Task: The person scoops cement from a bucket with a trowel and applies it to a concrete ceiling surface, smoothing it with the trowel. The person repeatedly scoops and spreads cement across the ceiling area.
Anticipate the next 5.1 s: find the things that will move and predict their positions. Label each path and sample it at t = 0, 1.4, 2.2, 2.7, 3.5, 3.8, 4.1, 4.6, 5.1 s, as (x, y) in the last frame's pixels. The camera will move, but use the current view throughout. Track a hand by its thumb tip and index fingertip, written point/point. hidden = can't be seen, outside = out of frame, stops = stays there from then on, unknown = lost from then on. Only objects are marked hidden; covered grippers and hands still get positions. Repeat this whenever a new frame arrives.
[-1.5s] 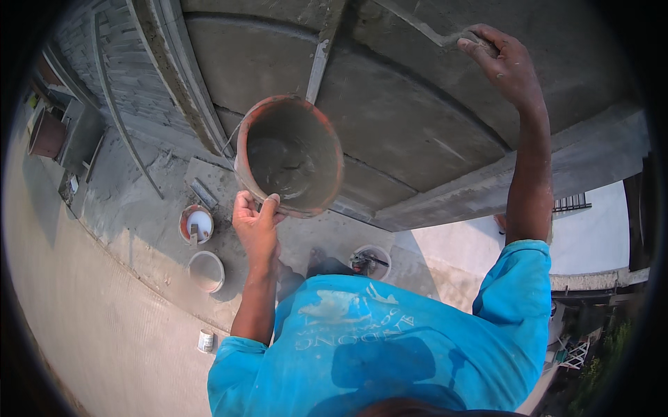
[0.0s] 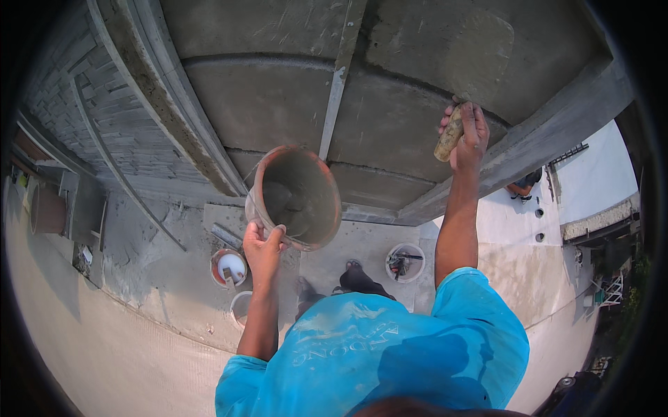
orange cement bucket: (295, 198) (308, 173) (322, 159) (332, 139) (326, 173) (333, 164) (345, 154) (330, 150) (327, 173)
wooden-handled trowel: (472, 81) (425, 91) (357, 185) (371, 157) (454, 15) (407, 133) (371, 177) (390, 132) outside
left hand: (281, 227)/(272, 220) (291, 213)/(280, 216) (303, 203)/(295, 194) (309, 194)/(300, 191) (308, 210)/(296, 211) (323, 206)/(312, 200) (346, 214)/(339, 203) (314, 195)/(302, 199) (309, 209)/(297, 211)
right hand: (461, 107)/(453, 105) (446, 117)/(434, 102) (402, 177)/(407, 165) (406, 164)/(409, 155) (458, 29)/(444, 29) (446, 135)/(443, 130) (393, 176)/(396, 168) (428, 139)/(433, 131) outside/(438, 2)

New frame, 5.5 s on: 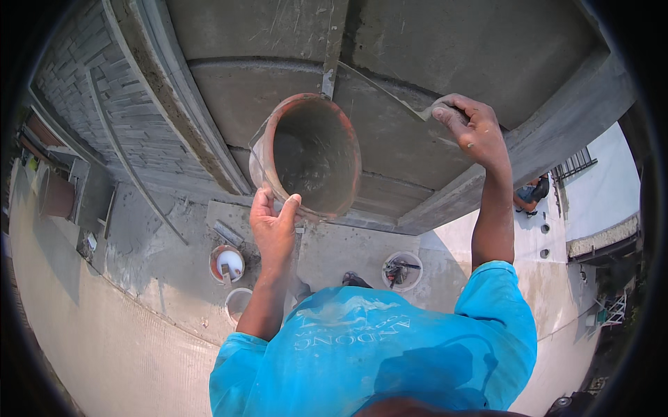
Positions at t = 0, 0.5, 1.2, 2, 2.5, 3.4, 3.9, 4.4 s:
orange cement bucket: (307, 156) (322, 133) (314, 160) (297, 173) (299, 180) (306, 194) (289, 253) (277, 258)
wooden-handled trowel: (405, 104) (361, 158) outside (415, 31) outside (326, 185) (318, 258) (318, 258)
left hand: (296, 196)/(287, 190) (325, 198)/(314, 187) (290, 197)/(278, 197) (278, 208)/(267, 206) (280, 212)/(270, 210) (293, 222)/(285, 212) (281, 266)/(274, 265) (275, 270)/(272, 268)
right hand: (438, 110)/(437, 109) (387, 158)/(392, 146) outside (438, 31)/(444, 22) outside (346, 187)/(357, 188) (324, 251)/(319, 240) (339, 269)/(337, 266)

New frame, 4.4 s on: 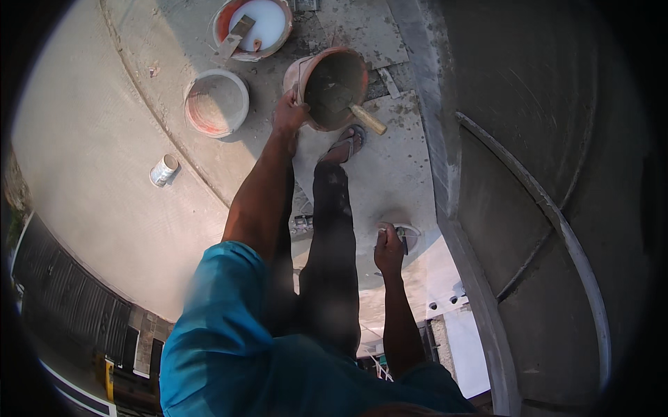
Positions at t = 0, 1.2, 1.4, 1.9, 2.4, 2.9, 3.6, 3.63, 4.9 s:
orange cement bucket: (328, 89) (317, 70) stops
flat rectangular scraper board: (236, 38) (218, 48) (216, 51) (221, 55) stops
orange-handled paintbrush: (257, 45) (261, 28) (261, 26) (245, 30) (262, 28) stops
left hand: (307, 106)/(306, 95) (203, 55)/(208, 60) (204, 58)/(205, 63) (216, 56)/(222, 57) (209, 66)/(216, 65) (209, 68)/(217, 68) (214, 66)/(220, 65) (214, 66)/(220, 64) (214, 61)/(220, 64)
right hand: (379, 231)/(380, 223) (258, 50)/(267, 42) (266, 31)/(273, 27) (258, 25)/(266, 24) (272, 23)/(277, 20) (268, 23)/(272, 22) (276, 21)/(280, 19) (274, 20)/(278, 18) (271, 28)/(274, 25)

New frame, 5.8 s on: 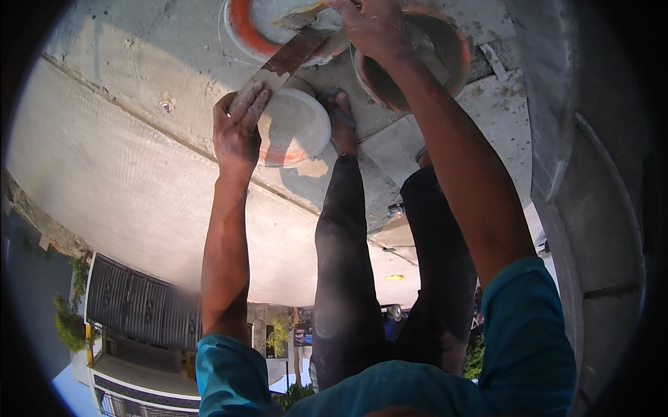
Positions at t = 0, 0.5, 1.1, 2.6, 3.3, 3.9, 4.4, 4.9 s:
flat rectangular scraper board: (278, 71) (265, 72) (207, 96) (552, 143) (560, 142) (564, 143) (575, 156) (578, 161)
orange-handled paintbrush: (313, 11) (312, 1) outside stops
left hand: (251, 113)/(269, 90) (239, 124)/(255, 97) (242, 164)/(248, 138) (554, 117)/(547, 109) (560, 111)/(555, 108) (568, 111)/(566, 110) (583, 132)/(581, 128) (586, 147)/(584, 141)
right hand: outside outside (333, 131)/(354, 104) (551, 162)/(551, 156) (557, 158)/(556, 151) (561, 162)/(558, 155) (569, 176)/(567, 169) (571, 181)/(570, 175)

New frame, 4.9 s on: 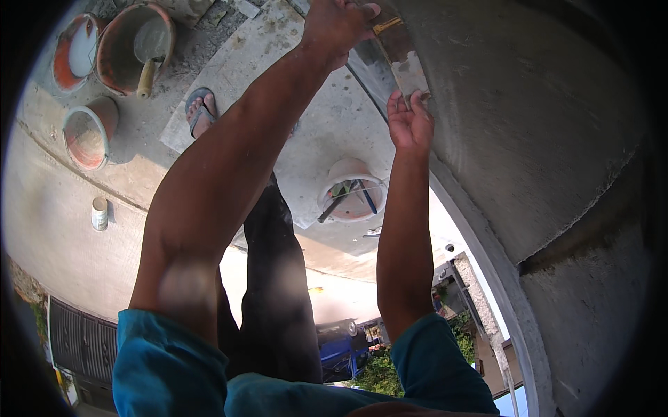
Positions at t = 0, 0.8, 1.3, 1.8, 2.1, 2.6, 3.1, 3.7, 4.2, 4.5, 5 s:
flat rectangular scraper board: (398, 48) (425, 54) (454, 67) (487, 90) (496, 96) (522, 116) (541, 136) (546, 157) (291, 166) (129, 211) (103, 128)
left hand: (373, 6)/(370, 4) (421, 32)/(412, 24) (452, 46)/(438, 41) (495, 68)/(475, 61) (506, 79)/(482, 73) (542, 97)/(513, 102) (576, 136)/(554, 124) (585, 177)/(571, 132) (324, 222)/(303, 201) (139, 221)/(133, 194) (103, 127)/(110, 123)
right hand: (417, 91)/(418, 87) (443, 112)/(444, 108) (464, 132)/(465, 124) (490, 158)/(487, 149) (496, 165)/(492, 154) (511, 183)/(509, 170) (525, 200)/(521, 183) (521, 214)/(523, 191) (388, 250)/(378, 209) (235, 157)/(243, 152) (151, 80)/(176, 66)

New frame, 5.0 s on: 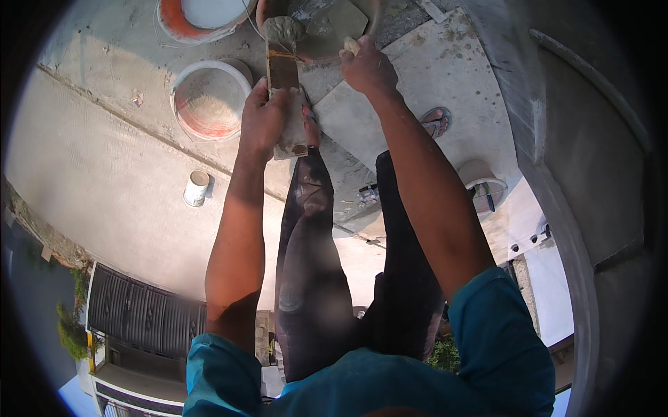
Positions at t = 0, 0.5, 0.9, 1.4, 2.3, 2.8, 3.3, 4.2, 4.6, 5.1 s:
wooden-handled trowel: (342, 29) (335, 26) (351, 29) (350, 30) (322, 40) (373, 33) (367, 36) (346, 30) (348, 47) (340, 50)
flat rectangular scraper board: (285, 92) (296, 65) (287, 61) (283, 59) (279, 50) (282, 47) (273, 39) (290, 70) (285, 52) (284, 56)
left hand: (288, 90)/(295, 87) (299, 58)/(297, 63) (290, 59)/(285, 63) (286, 54)/(286, 58) (281, 56)/(276, 54) (267, 67)/(269, 57) (265, 62)/(268, 55) (286, 66)/(293, 74) (282, 50)/(298, 58) (280, 57)/(293, 58)
right hand: (344, 53)/(369, 47) (344, 72)/(359, 80) (350, 62)/(364, 70) (344, 66)/(364, 69) (361, 92)/(371, 75) (390, 78)/(404, 63) (383, 85)/(398, 74) (344, 80)/(361, 74) (350, 110)/(368, 99) (346, 105)/(364, 92)

